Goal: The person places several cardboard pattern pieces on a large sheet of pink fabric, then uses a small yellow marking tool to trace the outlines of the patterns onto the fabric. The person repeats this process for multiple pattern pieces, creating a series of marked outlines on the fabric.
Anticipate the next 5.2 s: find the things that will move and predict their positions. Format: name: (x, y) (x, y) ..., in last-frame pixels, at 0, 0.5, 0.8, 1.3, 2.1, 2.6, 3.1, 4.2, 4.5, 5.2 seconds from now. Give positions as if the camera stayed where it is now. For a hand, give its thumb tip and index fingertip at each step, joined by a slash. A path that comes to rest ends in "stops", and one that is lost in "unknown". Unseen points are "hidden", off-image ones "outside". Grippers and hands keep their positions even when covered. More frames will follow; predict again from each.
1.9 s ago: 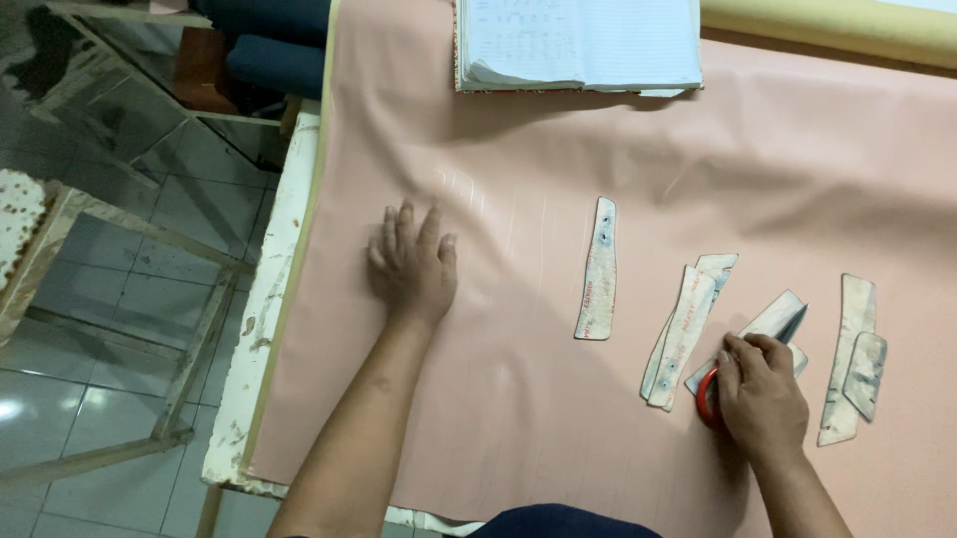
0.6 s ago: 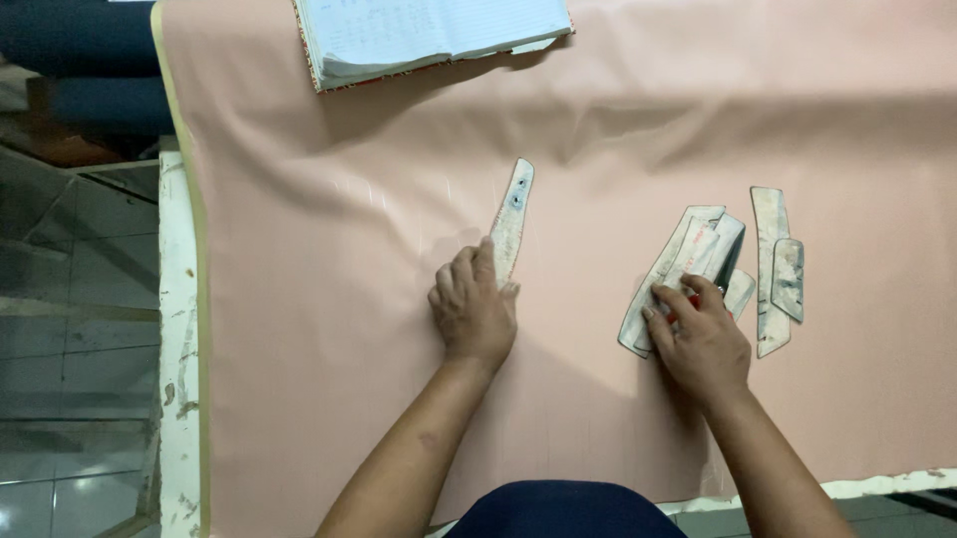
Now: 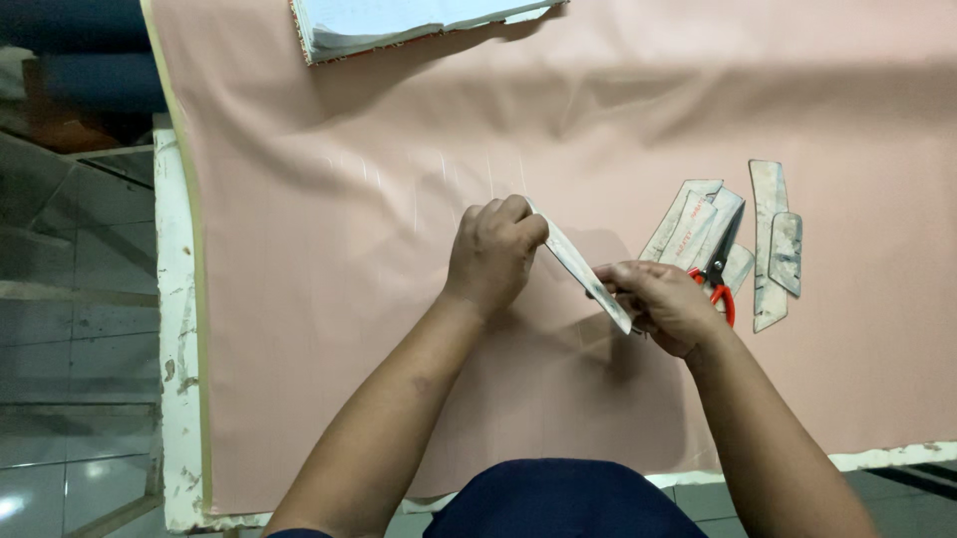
tapered cardboard pattern with two holes: (577, 266) (557, 215) (555, 214) (554, 213) (554, 214) (556, 214) (560, 215) stops
small yellow marking tool: hidden hidden hidden (597, 245) (595, 249) (565, 185) (538, 196) (573, 150) (583, 247) (568, 288)
left hand: (531, 232)/(534, 240) (551, 261)/(542, 204) (552, 259)/(541, 206) (552, 259)/(539, 206) (552, 257)/(540, 202) (562, 269)/(558, 233) (574, 262)/(561, 236) (553, 246)/(555, 173) (552, 279)/(555, 170) (553, 282)/(556, 172)
right hand: (619, 267)/(603, 275) (570, 243)/(574, 230) (573, 257)/(573, 229) (576, 258)/(571, 227) (570, 268)/(572, 229) (568, 191)/(568, 186) (536, 193)/(547, 195) (579, 149)/(584, 148) (588, 245)/(592, 241) (573, 296)/(574, 287)

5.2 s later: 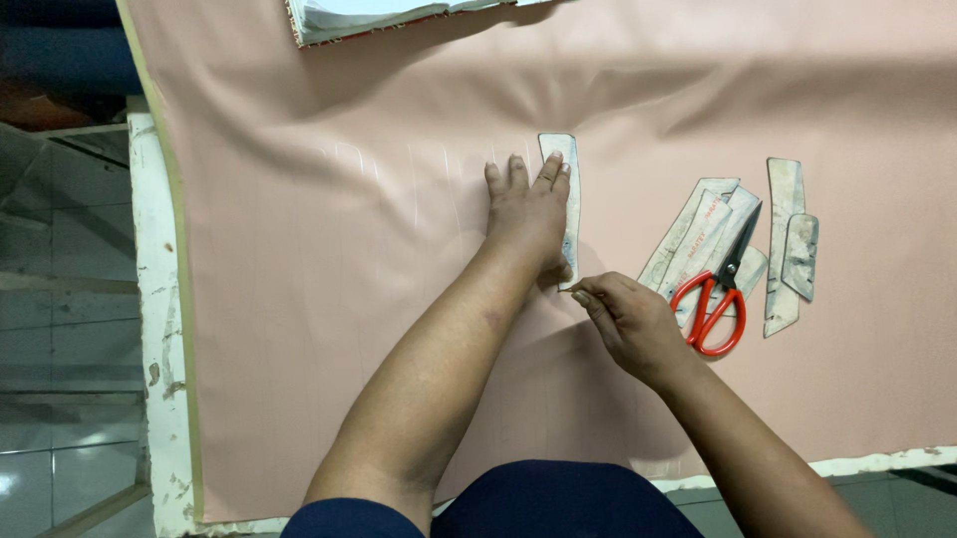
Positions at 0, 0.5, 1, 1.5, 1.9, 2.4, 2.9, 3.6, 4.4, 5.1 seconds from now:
tapered cardboard pattern with two holes: (568, 211) (565, 206) (564, 212) (564, 210) (523, 201) (617, 237) (605, 214) stops
small yellow marking tool: (574, 290) (560, 221) (579, 246) (584, 264) hidden hidden hidden hidden hidden hidden
left hand: (558, 281)/(563, 165) (546, 203)/(562, 170) (551, 214)/(560, 171) (577, 237)/(556, 169) (533, 231)/(502, 184) (600, 226)/(608, 224) (591, 252)/(589, 203) (593, 256)/(588, 209) (591, 263)/(588, 215) (591, 262)/(590, 233)
right hand: (579, 299)/(580, 289) (565, 231)/(566, 221) (587, 249)/(589, 244) (598, 270)/(601, 266) (668, 305)/(662, 282) (669, 263)/(650, 264) (618, 253)/(627, 241) (619, 259)/(622, 241) stops

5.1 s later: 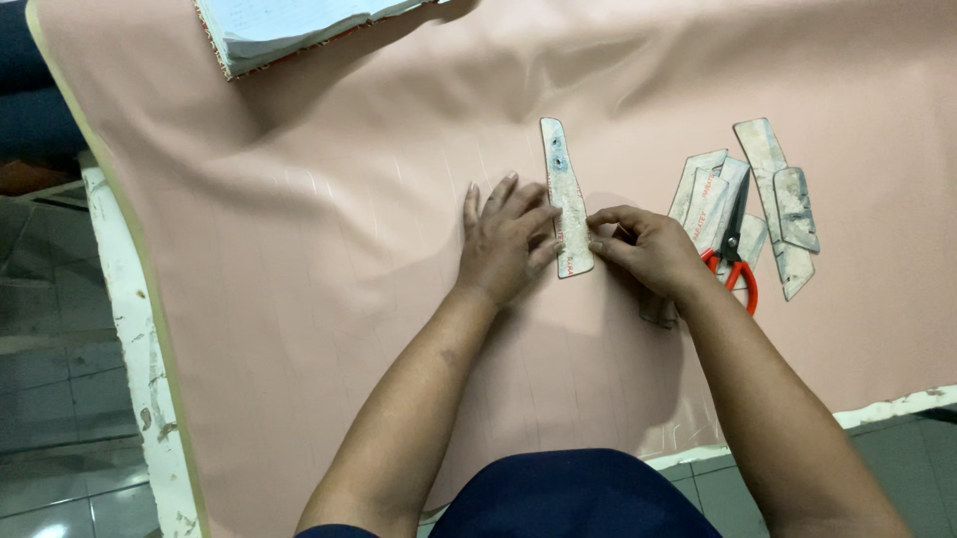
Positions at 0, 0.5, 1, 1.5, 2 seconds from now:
small yellow marking tool: hidden hidden hidden (602, 207) (552, 182)
left hand: (561, 246)/(557, 217) (534, 233)/(553, 204) (564, 263)/(562, 222) (562, 260)/(562, 238) (571, 267)/(570, 222)
right hand: (594, 245)/(594, 224) (593, 247)/(594, 219) (595, 248)/(594, 219) (601, 207)/(595, 200) (549, 186)/(558, 185)

